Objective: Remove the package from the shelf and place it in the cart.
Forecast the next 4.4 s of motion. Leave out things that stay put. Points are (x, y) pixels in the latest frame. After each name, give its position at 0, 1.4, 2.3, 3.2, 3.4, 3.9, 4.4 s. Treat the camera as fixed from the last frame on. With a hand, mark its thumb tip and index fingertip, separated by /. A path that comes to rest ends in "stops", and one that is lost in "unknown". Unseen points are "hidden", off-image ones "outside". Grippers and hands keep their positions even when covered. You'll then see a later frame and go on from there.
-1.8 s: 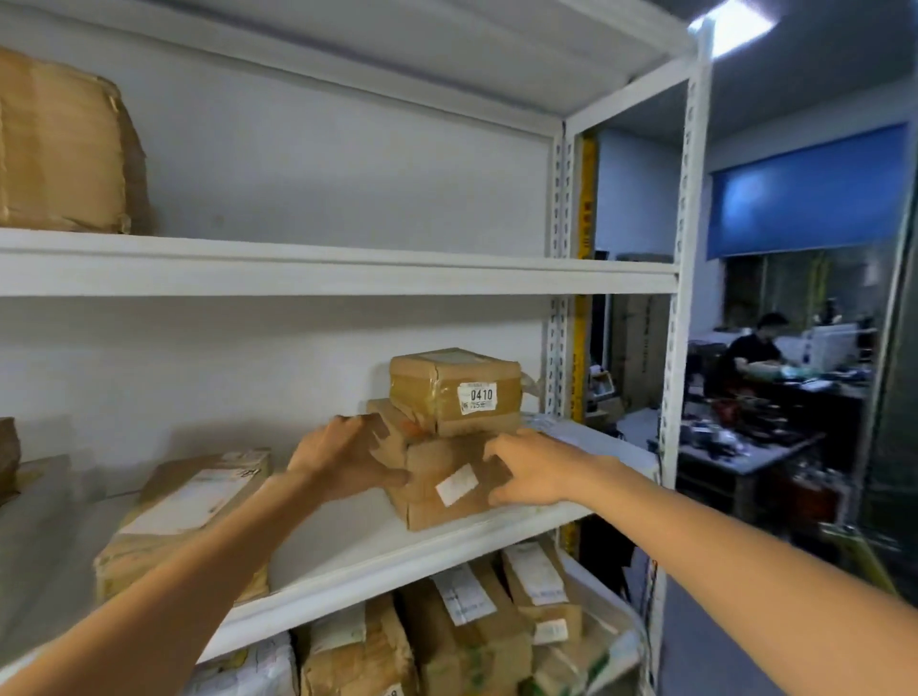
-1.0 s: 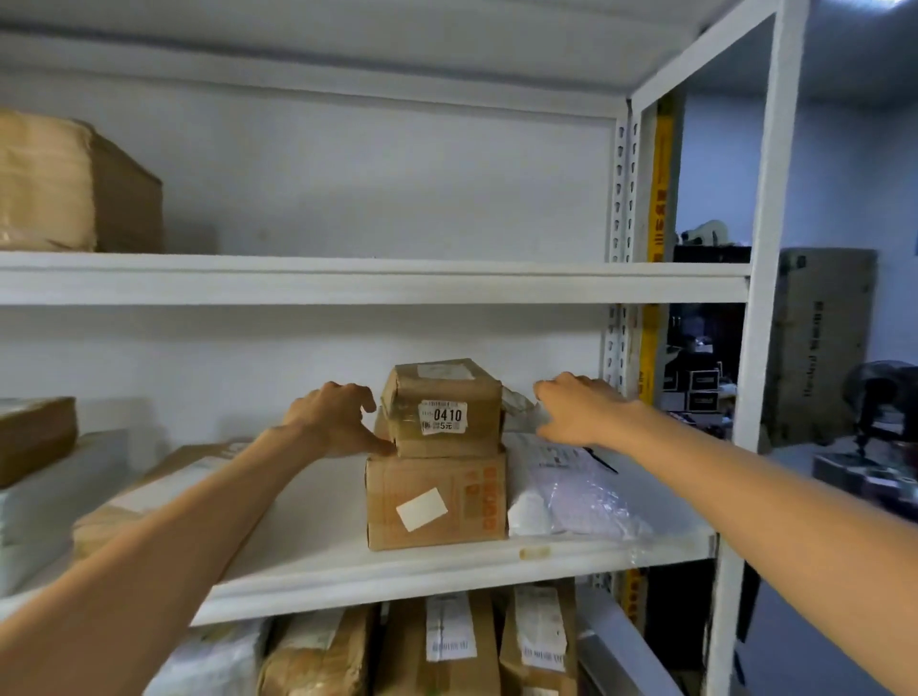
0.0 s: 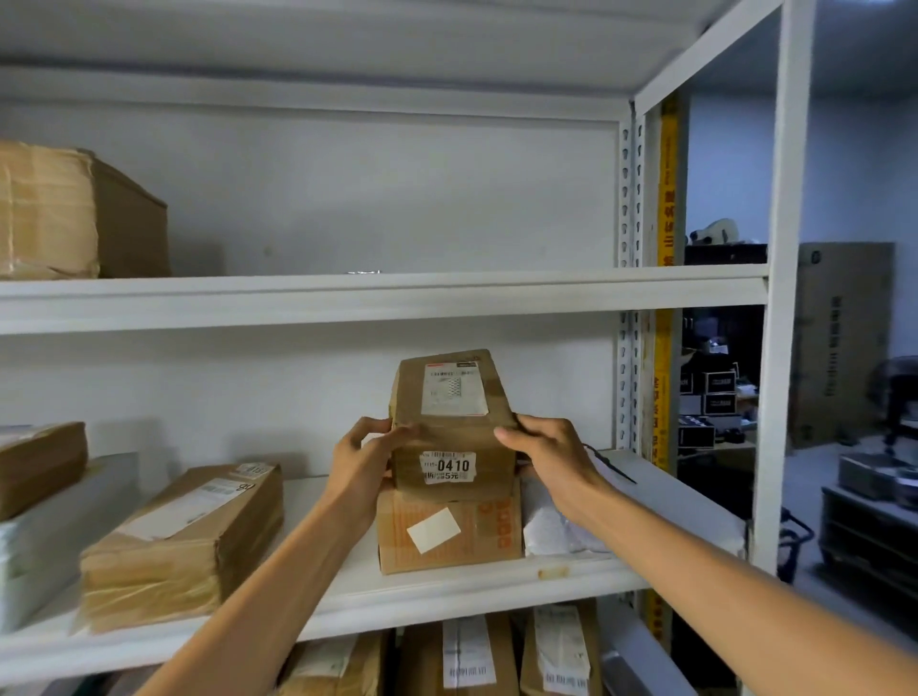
taped cardboard box labeled 0410: (450, 423) (456, 511) (411, 477) (404, 479) (384, 493) (226, 482) (163, 479)
left hand: (415, 429)/(404, 433) (393, 621)/(361, 514) (350, 468)/(358, 473) (319, 434)/(333, 485) (294, 501)/(314, 489) (155, 521)/(165, 467) (101, 502)/(116, 468)
right hand: (495, 432)/(486, 424) (482, 613)/(503, 536) (469, 459)/(458, 461) (458, 406)/(449, 437) (419, 483)/(436, 441) (256, 505)/(273, 446) (189, 483)/(200, 458)

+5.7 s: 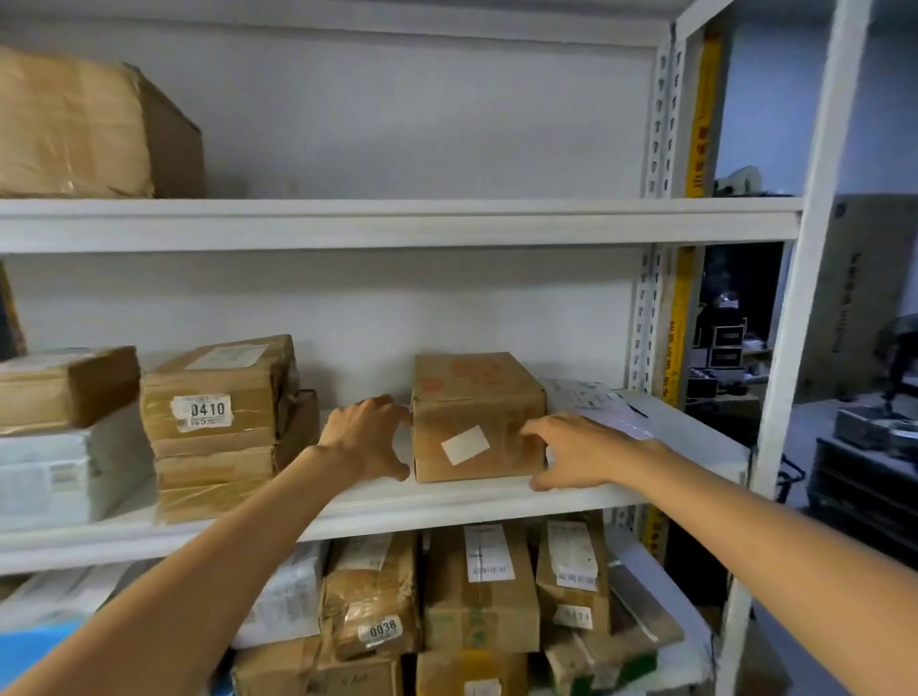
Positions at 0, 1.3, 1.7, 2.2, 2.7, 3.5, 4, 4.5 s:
cardboard box with orange print: (478, 416) (480, 412) (474, 399) (478, 390) (479, 405) (451, 416) (429, 370) (446, 368)
left hand: (410, 466)/(417, 413) (444, 388)/(425, 404) (438, 445)/(432, 422) (404, 486)/(396, 414) (432, 512)/(402, 427) (342, 433)/(384, 414) (302, 362)/(361, 380) (355, 401)/(369, 366)
right hand: (527, 483)/(516, 437) (513, 388)/(515, 396) (514, 447)/(517, 395) (513, 433)/(544, 391) (539, 480)/(544, 395) (551, 376)/(531, 356) (523, 328)/(490, 330) (505, 360)/(516, 354)

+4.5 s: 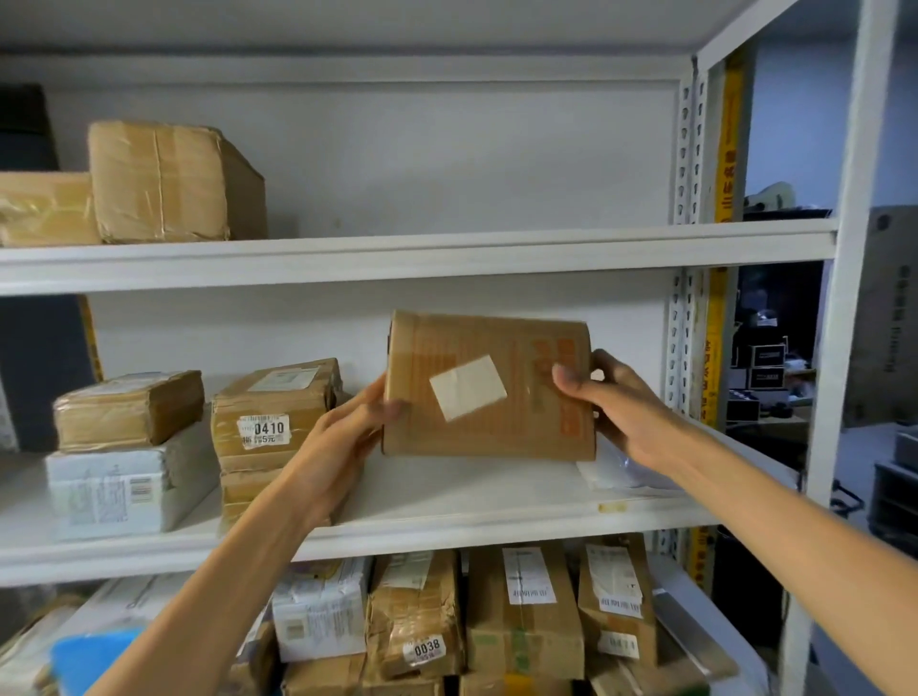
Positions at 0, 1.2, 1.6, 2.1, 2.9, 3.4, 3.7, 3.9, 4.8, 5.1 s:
cardboard box with orange print: (489, 387) (455, 452) (450, 447) (450, 447) (450, 447) (450, 447) (450, 447) (450, 447) (450, 447) hidden
white bubble mailer: (620, 468) (620, 468) (620, 468) (620, 468) (620, 468) (630, 447) (639, 431) (657, 459) outside outside
left hand: (412, 416)/(419, 386) (418, 482)/(390, 430) (417, 469)/(401, 408) (567, 482)/(563, 439) (611, 443)/(596, 455) (622, 463)/(600, 442) (627, 476)/(598, 440) (632, 502)/(603, 463) outside/(864, 679) outside
right hand: (547, 379)/(554, 374) (495, 473)/(504, 449) (516, 482)/(530, 444) (673, 511)/(672, 474) (687, 446)/(698, 457) (658, 457)/(660, 415) (676, 472)/(677, 416) (696, 507)/(699, 446) outside unknown

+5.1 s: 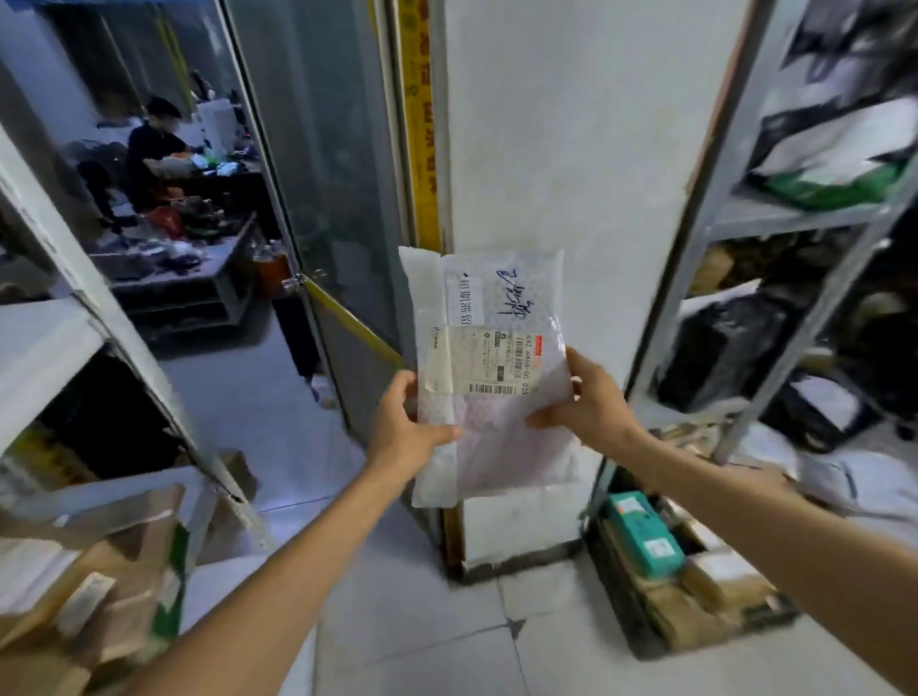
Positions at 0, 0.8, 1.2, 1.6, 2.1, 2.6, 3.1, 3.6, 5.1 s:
white bubble mailer: (488, 376) (890, 405) (858, 405) (776, 459) (714, 505) (708, 512) (704, 518) (704, 518) hidden
left hand: (463, 432)/(431, 394) (822, 426)/(815, 383) (803, 416)/(802, 386) (738, 457)/(744, 436) (687, 499)/(695, 487) (680, 508)/(689, 493) (693, 507)/(701, 492) (796, 455)/(801, 452) (325, 401)/(298, 406)
right hand: (528, 428)/(535, 363) (896, 460)/outside (858, 442)/(902, 423) (774, 483)/(804, 478) (712, 523)/(736, 520) (700, 531)/(723, 534) (713, 528)/(734, 539) (831, 481)/(851, 487) (403, 344)/(384, 328)

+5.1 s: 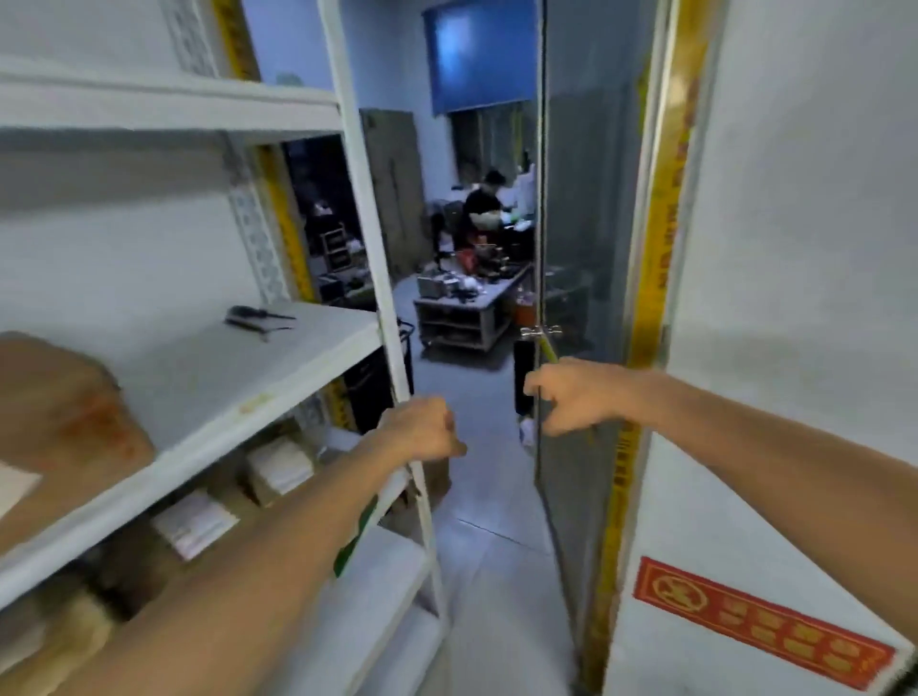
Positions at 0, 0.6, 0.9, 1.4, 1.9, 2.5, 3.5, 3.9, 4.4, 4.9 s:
left hand: (466, 450)/(447, 444) outside unknown
right hand: (546, 428)/(538, 406) outside outside unknown

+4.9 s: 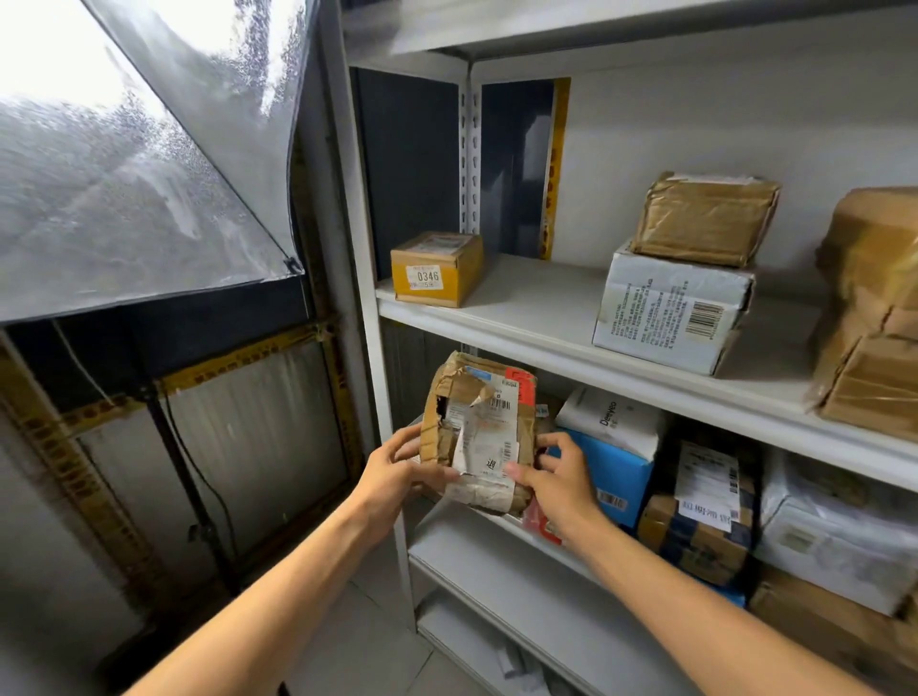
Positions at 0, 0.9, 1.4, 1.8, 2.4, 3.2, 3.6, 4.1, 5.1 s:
small torn cardboard box: (479, 433) (480, 467) (472, 485) (464, 485) (395, 449) (421, 435) (423, 426) stops
brown box with heart logo: (493, 434) (493, 434) (493, 434) (493, 434) (493, 434) (493, 434) (493, 434) (493, 434) (469, 451)
left hand: (458, 480)/(443, 426) (453, 417)/(446, 431) (452, 481)/(426, 465) (452, 506)/(433, 466) (381, 470)/(365, 450) (412, 457)/(399, 438) (411, 467)/(398, 441) (450, 446)/(439, 406) (448, 484)/(434, 465)
right hand: (505, 467)/(526, 442) (505, 420)/(504, 441) (493, 497)/(515, 463) (494, 518)/(501, 471) (410, 481)/(425, 436) (429, 465)/(431, 454) (427, 485)/(440, 458) (485, 473)/(506, 454) (484, 506)/(513, 494)

